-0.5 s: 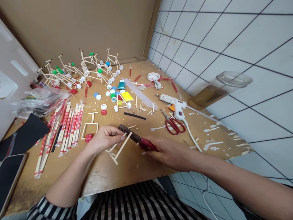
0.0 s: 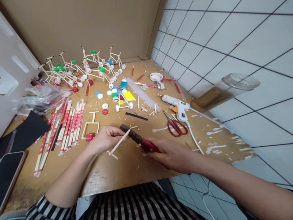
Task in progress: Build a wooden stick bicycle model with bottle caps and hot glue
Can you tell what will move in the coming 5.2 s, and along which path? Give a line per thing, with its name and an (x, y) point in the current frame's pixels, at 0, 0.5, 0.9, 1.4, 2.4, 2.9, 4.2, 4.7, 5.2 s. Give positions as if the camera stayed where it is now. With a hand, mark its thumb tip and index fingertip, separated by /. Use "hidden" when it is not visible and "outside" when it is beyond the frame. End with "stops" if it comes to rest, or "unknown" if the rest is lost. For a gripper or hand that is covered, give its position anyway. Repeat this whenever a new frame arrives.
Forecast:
red-handled pliers: (143, 142) (141, 141) (141, 141) (141, 140) (158, 120) (155, 119) stops
triangular wooden stick frame: (118, 144) (117, 144) (118, 143) (117, 143) (119, 129) (118, 121) (122, 113) (122, 111) (122, 115)
wooden stick fork with T handlebar: (92, 124) (92, 124) (92, 124) (92, 124) (92, 124) (92, 124) (95, 121) (100, 109) (104, 116)
left hand: (130, 138)/(129, 139) (130, 136)/(130, 138) (134, 137)/(129, 139) (133, 136)/(130, 138) (120, 121)/(115, 123) (113, 113)/(109, 116) (96, 120)/(96, 111) (100, 114)/(98, 109) (104, 115)/(100, 111)
right hand: (150, 152)/(147, 154) (150, 153)/(146, 154) (149, 153)/(145, 154) (149, 153)/(143, 153) (158, 126)/(157, 118) (130, 126)/(125, 118) (123, 114)/(120, 117) (123, 115)/(119, 119) (120, 121)/(115, 120)

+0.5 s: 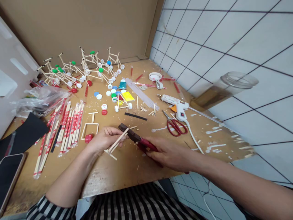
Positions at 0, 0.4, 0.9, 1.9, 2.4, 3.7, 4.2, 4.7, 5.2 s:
red-handled pliers: (140, 141) (140, 141) (140, 141) (157, 120) (153, 118) stops
triangular wooden stick frame: (116, 144) (117, 144) (116, 143) (118, 130) (117, 122) (121, 113) (121, 111) (121, 116) (118, 118)
wooden stick fork with T handlebar: (91, 125) (91, 125) (91, 125) (91, 125) (91, 125) (94, 122) (99, 110) (103, 117) (103, 117)
left hand: (129, 136)/(129, 138) (132, 138)/(129, 140) (132, 137)/(130, 138) (119, 121)/(114, 123) (111, 113)/(108, 116) (95, 120)/(95, 112) (99, 115)/(97, 110) (102, 115)/(99, 112) (103, 118)/(102, 113)
right hand: (150, 153)/(145, 154) (148, 153)/(144, 154) (148, 153)/(142, 153) (157, 125)/(157, 118) (129, 126)/(124, 118) (122, 115)/(119, 117) (122, 115)/(118, 119) (119, 121)/(114, 120) (118, 121)/(113, 122)

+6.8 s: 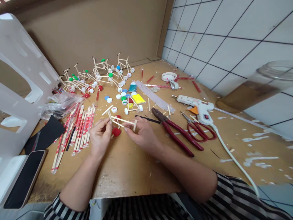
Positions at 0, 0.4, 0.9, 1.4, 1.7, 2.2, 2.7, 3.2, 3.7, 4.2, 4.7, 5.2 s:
right hand: (124, 127)/(120, 127) (125, 127)/(120, 129) (125, 127)/(120, 129) (125, 127)/(119, 130) (126, 128)/(121, 131) (123, 127)/(120, 129) (125, 128)/(120, 131) (126, 128)/(120, 132) (126, 128)/(120, 131) (126, 128)/(122, 134) (126, 128)/(122, 134) (124, 128)/(120, 132)

